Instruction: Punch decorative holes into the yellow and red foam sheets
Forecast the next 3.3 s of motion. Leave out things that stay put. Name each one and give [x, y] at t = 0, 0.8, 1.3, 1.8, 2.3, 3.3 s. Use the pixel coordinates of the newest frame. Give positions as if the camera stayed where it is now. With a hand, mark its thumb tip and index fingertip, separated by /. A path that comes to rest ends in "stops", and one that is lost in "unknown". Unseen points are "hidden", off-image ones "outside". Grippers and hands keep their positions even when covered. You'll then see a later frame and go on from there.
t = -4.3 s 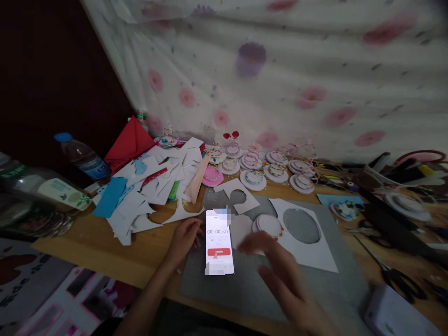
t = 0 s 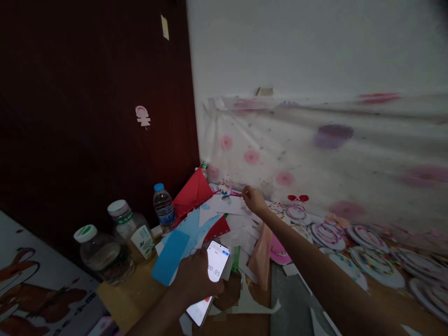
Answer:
smartphone: [209, 282] [218, 228] [211, 219] stops
pile of paper scraps: [218, 229] [228, 240] [228, 245] stops
left hand: [218, 283]/[212, 256] [228, 230]/[217, 217] [218, 219]/[210, 209] [209, 192]/[204, 202] outside outside
right hand: [239, 193]/[240, 191] [250, 197]/[252, 195] [255, 193]/[256, 192] [260, 187]/[261, 182] outside outside

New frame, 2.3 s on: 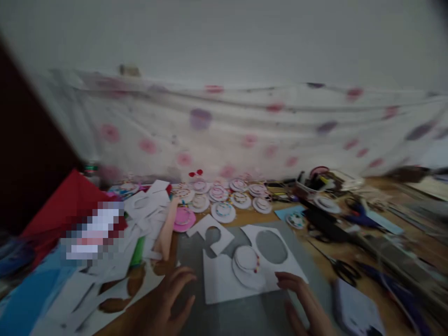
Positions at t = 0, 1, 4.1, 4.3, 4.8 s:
white paper hat with beads: [248, 265] [241, 279] [238, 285] stops
left hand: [190, 296]/[197, 281] [246, 310]/[240, 259] [158, 255]/[163, 244] [187, 257]/[195, 247] [145, 265]/[152, 247]
right hand: [292, 304]/[281, 290] [291, 310]/[288, 282] [290, 288]/[283, 271] [254, 259]/[245, 251] [164, 243]/[156, 240]

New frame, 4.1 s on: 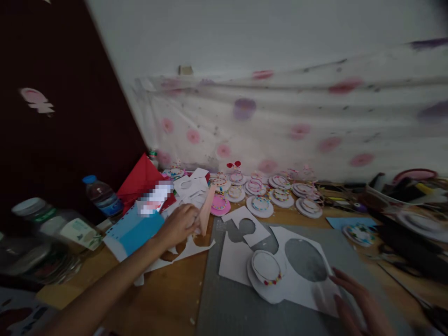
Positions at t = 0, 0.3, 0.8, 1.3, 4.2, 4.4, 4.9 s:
pile of paper scraps: [171, 219] [171, 220] [175, 215] [174, 214] [169, 214] [171, 214] [171, 209]
left hand: [197, 225]/[201, 217] [220, 234]/[227, 228] [186, 231]/[191, 218] [178, 226]/[188, 218] [182, 228]/[185, 217] [185, 229]/[191, 220] [181, 222]/[191, 212]
right hand: [331, 297]/[324, 277] [289, 252]/[279, 241] [202, 217]/[195, 213] [200, 213]/[201, 214] [198, 224]/[197, 222] [199, 224]/[195, 222] [201, 216]/[199, 219]

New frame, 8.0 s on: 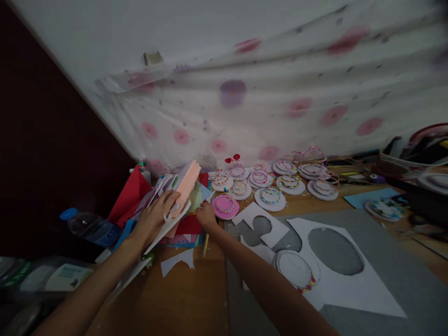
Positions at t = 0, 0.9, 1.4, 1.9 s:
pile of paper scraps: [160, 210] [159, 210] [164, 218] [170, 218]
light green sheet: [197, 197] [230, 219] [274, 249] hidden
left hand: [171, 212]/[180, 196] [171, 216]/[184, 198] [172, 227]/[192, 208] [179, 227]/[196, 212]

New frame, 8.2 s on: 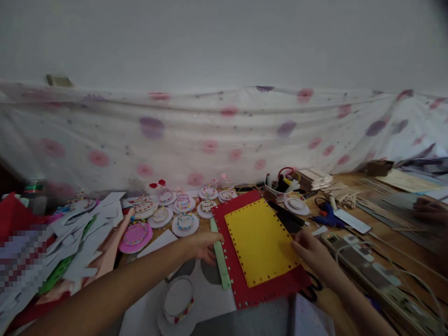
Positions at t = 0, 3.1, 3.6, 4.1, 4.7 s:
light green sheet: [220, 254] [68, 253] stops
red foam sheet: [255, 252] [240, 308] [210, 276] [210, 276] hidden
yellow foam sheet: [261, 241] [238, 301] [205, 283] [205, 283] hidden
right hand: [290, 240]/[298, 245] [271, 291]/[279, 291] unknown

